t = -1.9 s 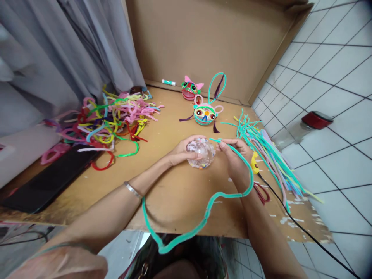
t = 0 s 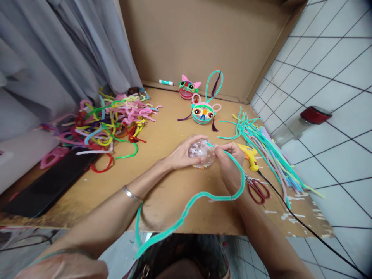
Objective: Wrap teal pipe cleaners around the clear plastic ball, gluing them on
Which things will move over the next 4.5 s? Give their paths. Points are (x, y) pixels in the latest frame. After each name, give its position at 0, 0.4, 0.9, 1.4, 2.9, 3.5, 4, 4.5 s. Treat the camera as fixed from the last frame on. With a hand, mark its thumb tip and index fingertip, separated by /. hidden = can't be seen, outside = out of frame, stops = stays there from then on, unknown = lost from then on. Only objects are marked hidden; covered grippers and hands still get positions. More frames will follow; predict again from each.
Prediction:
clear plastic ball: (202, 153) (201, 154) (202, 155) (202, 156) (196, 149) (194, 150) (196, 153) (196, 154)
long teal pipe cleaner: (189, 205) (187, 204) (183, 200) (184, 198) (202, 214) (177, 202) (184, 214) (214, 229)
left hand: (205, 161)/(207, 138) (205, 161)/(209, 143) (206, 162)/(211, 144) (206, 161)/(212, 146) (196, 147)/(198, 136) (195, 150)/(199, 139) (196, 154)/(201, 142) (197, 154)/(202, 143)
right hand: (216, 145)/(220, 151) (215, 146)/(220, 152) (216, 147)/(219, 153) (216, 147)/(220, 153) (215, 146)/(214, 149) (206, 152)/(203, 148) (209, 148)/(203, 143) (206, 151)/(202, 149)

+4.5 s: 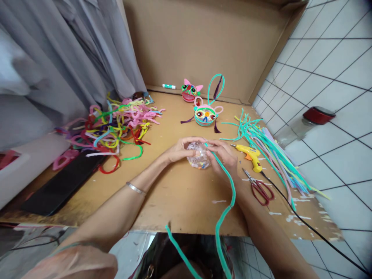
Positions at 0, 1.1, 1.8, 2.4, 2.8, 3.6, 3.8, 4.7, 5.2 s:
long teal pipe cleaner: (218, 229) (211, 231) (211, 232) (190, 229) (188, 228) (189, 225) (186, 223) (176, 193) (174, 193)
left hand: (200, 155)/(205, 144) (197, 156)/(205, 134) (199, 155)/(202, 144) (198, 155)/(204, 144) (198, 155)/(204, 143) (205, 174)/(204, 140) (206, 169)/(208, 140) (206, 160)/(205, 139) (204, 161)/(206, 139)

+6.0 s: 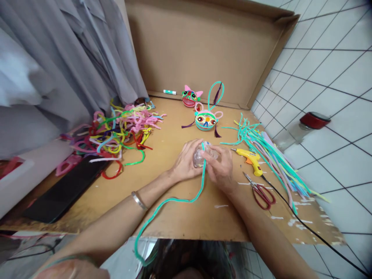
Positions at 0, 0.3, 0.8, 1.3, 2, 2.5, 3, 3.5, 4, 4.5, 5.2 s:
clear plastic ball: (201, 155) (201, 155) (202, 154) (205, 154) (193, 137) stops
long teal pipe cleaner: (171, 199) (169, 201) (178, 199) (187, 203) (194, 228) (183, 227) (178, 234) (183, 235) (180, 236) (184, 239) (199, 215)
yellow hot glue gun: (251, 159) (251, 159) (251, 159) (251, 159) (251, 159) (251, 159) (251, 159) (251, 159) (251, 159) (241, 153) (243, 128)
left hand: (207, 167)/(203, 140) (208, 168)/(202, 138) (209, 169)/(204, 141) (205, 165)/(205, 142) (206, 161)/(210, 156) (210, 160)/(207, 162) (210, 160)/(209, 164) (210, 159)/(206, 164) (211, 161)/(206, 165) (209, 168)/(206, 169) (219, 148)/(217, 152)
right hand: (209, 160)/(200, 154) (208, 160)/(199, 159) (214, 154)/(214, 153) (219, 150)/(218, 150) (212, 162)/(210, 165) (208, 159)/(207, 157) (209, 158)/(209, 157) (210, 155)/(209, 158) (207, 157)/(207, 159) (242, 150)/(249, 149) (242, 134)/(242, 140)

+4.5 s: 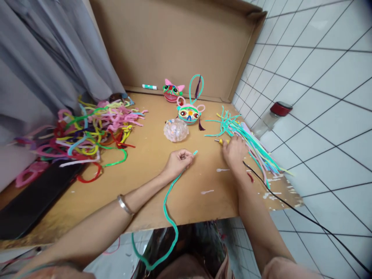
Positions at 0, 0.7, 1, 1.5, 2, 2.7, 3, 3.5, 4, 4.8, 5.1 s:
long teal pipe cleaner: (174, 225) (187, 202) (196, 202) (198, 204) stops
yellow hot glue gun: (223, 142) (223, 118) (219, 131) (215, 135) (219, 133) (218, 134) (215, 135) (214, 133) (217, 133) (216, 135) (214, 136)
left hand: (194, 158)/(191, 160) (202, 139)/(200, 142) (199, 138)/(197, 141) (199, 138)/(197, 138) stops
right hand: (224, 139)/(230, 138) (223, 124)/(223, 130) (215, 136)/(221, 141) (212, 140)/(218, 142) (216, 138)/(220, 142) (216, 139)/(219, 143) (213, 140)/(217, 144) stops

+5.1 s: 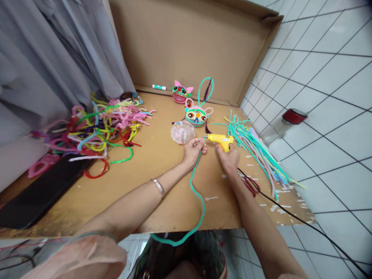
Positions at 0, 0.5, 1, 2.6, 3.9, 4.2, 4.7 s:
clear plastic ball: (183, 133) (183, 133) (183, 133) (183, 133) (198, 144) (198, 146) (199, 148)
long teal pipe cleaner: (203, 212) (183, 202) (181, 191) (185, 171) (195, 189) stops
yellow hot glue gun: (221, 141) (239, 143) (238, 148) (241, 151) stops
left hand: (207, 140)/(203, 141) (209, 144)/(205, 144) (208, 142)/(204, 144) (180, 126)/(179, 125) (203, 151)/(199, 144) (206, 155)/(197, 134) (204, 159)/(200, 135)
right hand: (218, 144)/(223, 148) (234, 145)/(239, 149) (238, 145)/(249, 145) (198, 123)/(201, 124) (218, 143)/(219, 147) stops

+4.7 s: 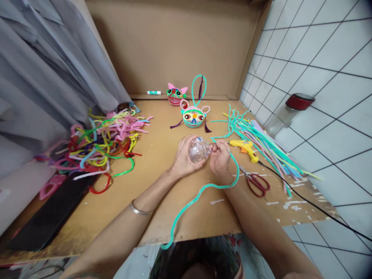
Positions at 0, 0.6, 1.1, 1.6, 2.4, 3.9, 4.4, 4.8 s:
long teal pipe cleaner: (199, 195) (200, 197) (200, 197) (194, 197) (186, 197) stops
right hand: (217, 141)/(219, 147) (211, 141)/(214, 144) (211, 142)/(213, 144) (210, 140)/(210, 142) (204, 144)/(204, 147) (204, 146)/(204, 148) stops

